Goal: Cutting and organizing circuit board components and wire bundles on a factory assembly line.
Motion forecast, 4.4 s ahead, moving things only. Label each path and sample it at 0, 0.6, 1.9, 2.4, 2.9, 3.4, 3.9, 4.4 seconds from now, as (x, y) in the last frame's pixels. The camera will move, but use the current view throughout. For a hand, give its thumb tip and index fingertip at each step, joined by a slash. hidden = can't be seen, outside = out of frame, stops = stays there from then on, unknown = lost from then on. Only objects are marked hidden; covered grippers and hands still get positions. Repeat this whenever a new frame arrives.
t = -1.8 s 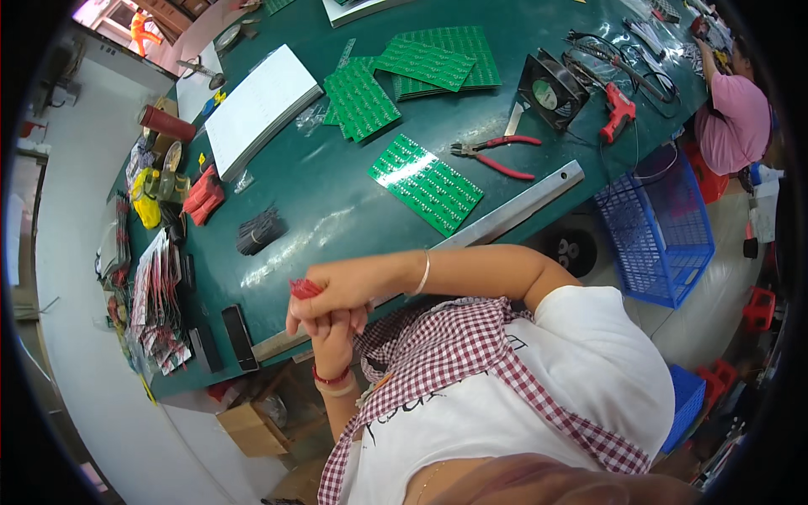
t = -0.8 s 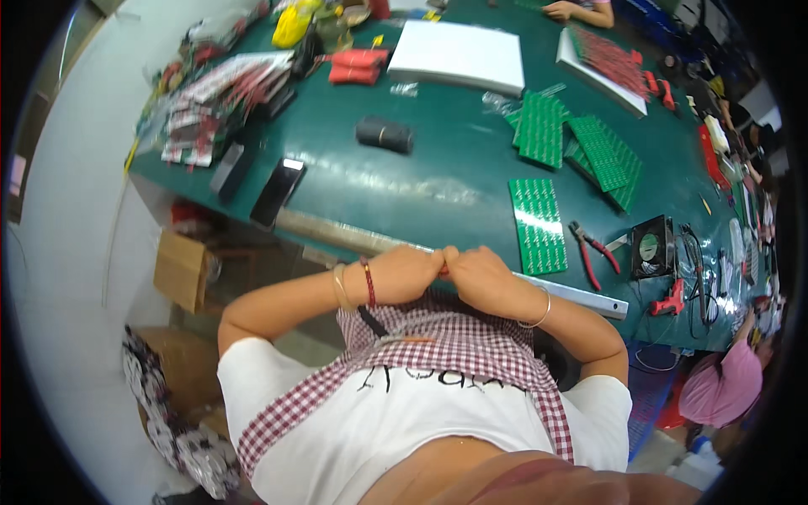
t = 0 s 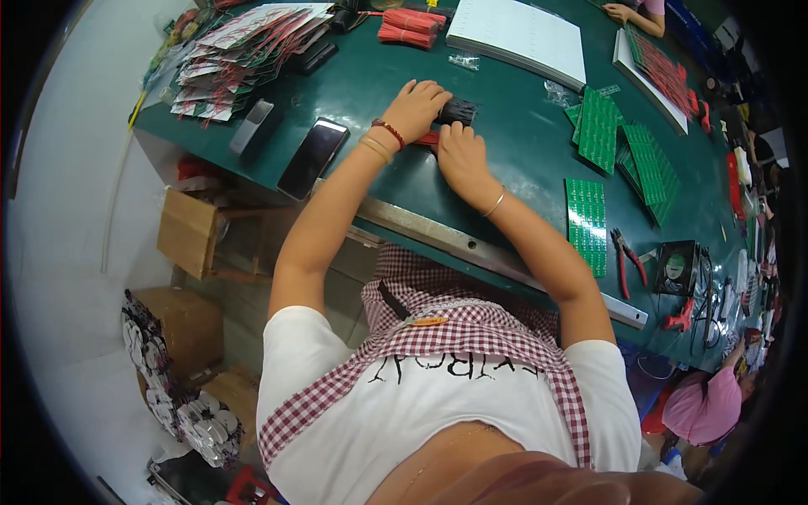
loose black wire bunch: (458, 104) (441, 96) (513, 89) (509, 130) (542, 141) (500, 199) (444, 103) (453, 105)
left hand: (434, 112)/(447, 95) (431, 125)/(441, 111) (497, 111)/(488, 96) (525, 130)/(523, 133) (545, 147)/(535, 147) (487, 209)/(472, 196) (436, 92)/(443, 75) (441, 115)/(451, 93)
right hand: (442, 145)/(448, 143) (454, 105)/(465, 92) (501, 97)/(502, 92) (496, 153)/(504, 135) (560, 132)/(570, 103) (527, 208)/(527, 207) (463, 105)/(464, 104) (462, 121)/(465, 98)

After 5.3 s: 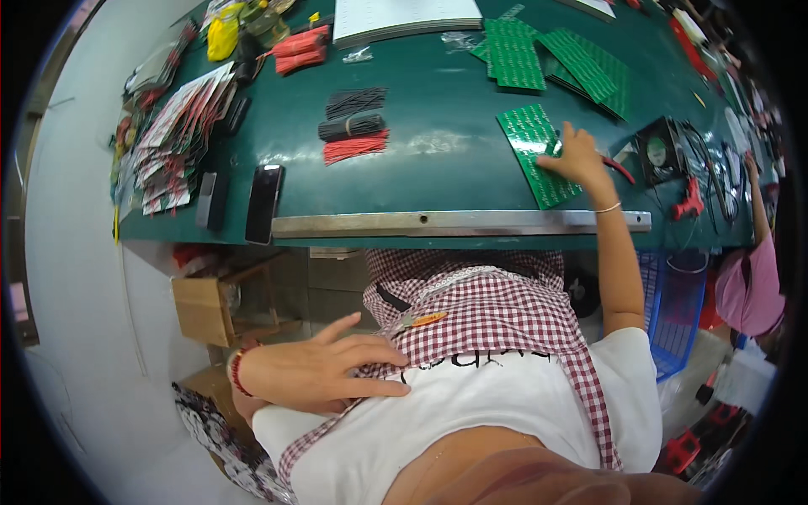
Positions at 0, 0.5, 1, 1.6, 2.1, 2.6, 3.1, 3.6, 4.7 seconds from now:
green circuit board panel: (538, 155) (518, 95) (510, 53) stops
long metal bar: (461, 223) (461, 223) (461, 223) (456, 211) (449, 210) (404, 228) (234, 273) (187, 253) (147, 230)
left hand: (340, 409)/(407, 394) outside/(335, 502) (412, 437)/(428, 421) (438, 222)/(470, 244) (499, 224)/(510, 223) (468, 276)/(487, 269) (207, 278)/(226, 266) (170, 249)/(175, 241) (402, 338)/(405, 331)
right hand: (543, 153)/(567, 136) (526, 77)/(536, 75) (516, 134)/(517, 118) (530, 236)/(535, 207) (530, 258)/(536, 241) (550, 304)/(549, 260) (410, 297)/(421, 276) (243, 279)/(261, 262) (182, 233)/(183, 218)

